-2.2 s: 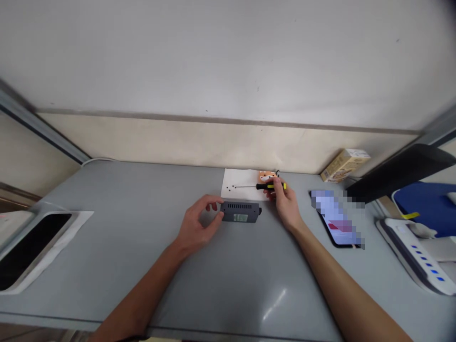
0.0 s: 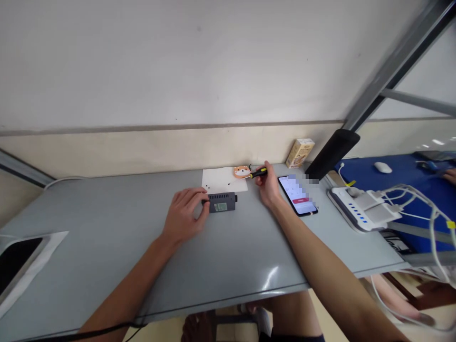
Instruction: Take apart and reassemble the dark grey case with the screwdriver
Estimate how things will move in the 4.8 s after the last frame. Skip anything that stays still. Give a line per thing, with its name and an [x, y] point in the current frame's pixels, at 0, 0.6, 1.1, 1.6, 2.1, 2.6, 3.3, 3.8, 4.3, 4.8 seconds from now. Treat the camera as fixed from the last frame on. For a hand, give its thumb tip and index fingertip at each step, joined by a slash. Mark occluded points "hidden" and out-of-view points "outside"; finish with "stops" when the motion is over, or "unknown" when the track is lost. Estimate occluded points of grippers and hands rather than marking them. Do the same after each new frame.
black and yellow screwdriver: [255, 174] [253, 180] [254, 179] [253, 180] [254, 180] [253, 180] [254, 179] [249, 165] [235, 182] [236, 179]
left hand: [206, 204]/[209, 202] [223, 203]/[227, 201] [227, 202]/[231, 197] [228, 202]/[232, 197] [228, 202]/[232, 198] [226, 203]/[230, 200] [225, 203]/[230, 200] [211, 204]/[216, 195] [202, 209]/[202, 198] [205, 209]/[207, 206]
right hand: [266, 161]/[259, 170] [261, 164]/[256, 174] [260, 164]/[257, 173] [260, 164]/[256, 174] [260, 164]/[257, 173] [260, 164]/[257, 173] [260, 163]/[257, 173] [253, 166]/[249, 163] [239, 178]/[233, 180] [243, 173]/[236, 177]

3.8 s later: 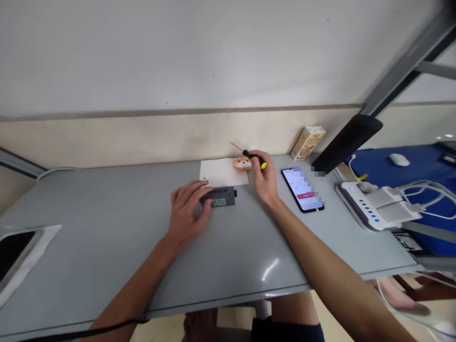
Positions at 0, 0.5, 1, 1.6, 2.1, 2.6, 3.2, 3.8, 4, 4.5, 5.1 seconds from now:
black and yellow screwdriver: [250, 156] [234, 174] [235, 171] [256, 171] [257, 168] [252, 171] [239, 178] [240, 177] [238, 171] [226, 177] [234, 172]
dark grey case body: [219, 197] [218, 196] [218, 199] [223, 203] [222, 206] [221, 199] stops
small black screw: hidden hidden [209, 173] [233, 169] [225, 179] [220, 186] hidden hidden hidden hidden hidden
left hand: [208, 199]/[213, 189] [198, 204]/[198, 192] [201, 204]/[204, 200] [207, 195]/[210, 191] [212, 221]/[214, 193] [208, 195]/[213, 204] [200, 199]/[204, 190] [202, 204]/[208, 194] [202, 203]/[210, 194] [203, 197]/[208, 195] [207, 187]/[208, 190]
right hand: [255, 157]/[250, 153] [238, 170]/[232, 172] [243, 165]/[236, 169] [264, 162]/[255, 170] [269, 156]/[259, 164] [263, 156]/[256, 165] [249, 161]/[242, 173] [251, 160]/[244, 172] [249, 159]/[240, 168] [233, 170]/[228, 175] [243, 162]/[234, 169]

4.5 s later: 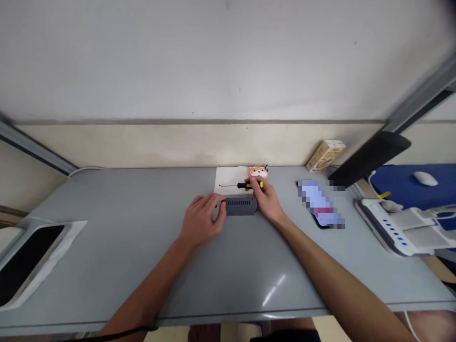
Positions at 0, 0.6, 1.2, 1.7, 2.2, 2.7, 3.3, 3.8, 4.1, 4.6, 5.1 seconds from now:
black and yellow screwdriver: [244, 185] [252, 181] [278, 180] [280, 181] [282, 180] [283, 179] [295, 178] [297, 205] [268, 212] [267, 211] [244, 223]
small black screw: [220, 185] [225, 183] [248, 194] hidden hidden hidden hidden hidden hidden hidden hidden
left hand: [222, 204]/[226, 202] [226, 194]/[226, 197] [228, 193]/[228, 195] [254, 207]/[257, 198] [252, 206]/[254, 202] [228, 208]/[226, 194] [228, 210]/[227, 197] [225, 202]/[226, 192] [224, 200]/[226, 192] [223, 200]/[226, 196] [222, 200]/[225, 196]
right hand: [252, 179]/[245, 183] [263, 172]/[252, 178] [290, 164]/[284, 174] [291, 164]/[286, 175] [292, 164]/[287, 174] [294, 166]/[289, 174] [316, 163]/[303, 174] [315, 182]/[299, 200] [254, 206]/[266, 220] [259, 200]/[267, 216] [239, 216]/[239, 225]

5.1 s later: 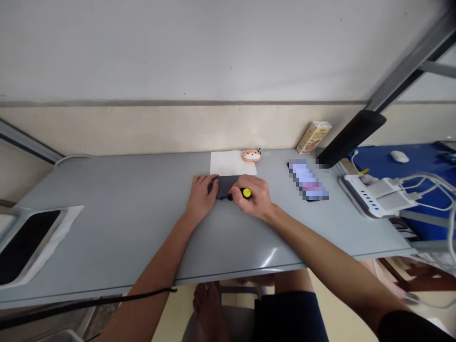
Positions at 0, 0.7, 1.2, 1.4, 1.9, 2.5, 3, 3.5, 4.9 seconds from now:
black and yellow screwdriver: [239, 195] [241, 190] [242, 188] [241, 189] [245, 183] [255, 168] [260, 164] [263, 163] [250, 186]
dark grey case body: [228, 187] [228, 187] [228, 187] [228, 187] [232, 187] [231, 187] [229, 188] [230, 191] [222, 197]
dark grey case cover: [227, 186] [227, 186] [227, 186] [227, 186] [232, 186] [231, 186] [229, 187] [230, 190] [223, 197]
left hand: [217, 180]/[220, 178] [212, 178]/[218, 175] [212, 180]/[220, 179] [212, 180]/[220, 180] [217, 183]/[224, 184] [223, 185]/[224, 187] [218, 167]/[219, 167] [224, 190]/[224, 177] [223, 186]/[225, 182]
right hand: [233, 188]/[234, 198] [237, 181]/[236, 192] [237, 179]/[237, 190] [236, 180]/[236, 191] [247, 167]/[243, 182] [267, 150]/[258, 163] [271, 150]/[263, 160] [276, 149]/[267, 158] [250, 169]/[249, 184]

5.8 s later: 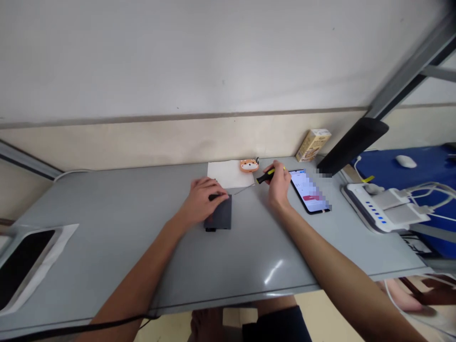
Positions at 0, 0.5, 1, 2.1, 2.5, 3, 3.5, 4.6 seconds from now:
black and yellow screwdriver: [262, 179] [264, 177] [267, 176] [260, 196] [260, 196] [262, 197] [267, 192] [253, 192]
dark grey case body: [219, 213] [218, 213] [218, 213] [231, 214] [231, 214] [231, 214] [235, 210] [228, 209]
dark grey case cover: [219, 213] [218, 212] [219, 212] [231, 214] [231, 214] [231, 213] [236, 209] [253, 210]
left hand: [226, 195]/[225, 197] [215, 184]/[215, 184] [213, 205]/[217, 194] [211, 188]/[212, 190] [210, 183]/[212, 186] [223, 231]/[227, 199] [231, 225]/[230, 199] [228, 220]/[229, 194]
right hand: [275, 162]/[266, 173] [276, 162]/[268, 172] [280, 161]/[270, 170] [259, 178]/[263, 195] [260, 178]/[262, 194] [258, 181]/[264, 197] [273, 176]/[268, 192] [257, 176]/[255, 191]

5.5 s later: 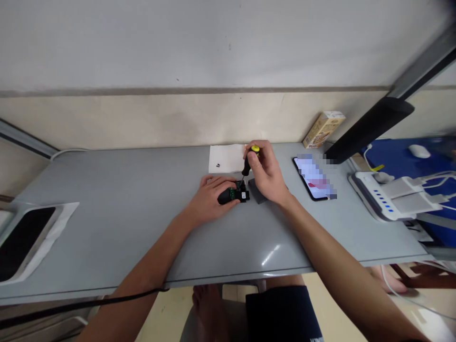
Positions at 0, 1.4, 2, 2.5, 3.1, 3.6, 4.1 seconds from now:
black and yellow screwdriver: [248, 164] [253, 160] [255, 161] stops
left hand: [238, 200]/[237, 191] [236, 200]/[236, 193] [236, 200]/[236, 194] [235, 200]/[235, 181] [235, 202]/[235, 175] [235, 201]/[236, 178] [236, 200]/[236, 179]
right hand: [250, 155]/[248, 151] [273, 137]/[256, 150] [280, 136]/[259, 154] [279, 137]/[257, 157] [281, 137]/[258, 159] [276, 137]/[257, 160] [272, 138]/[259, 160]

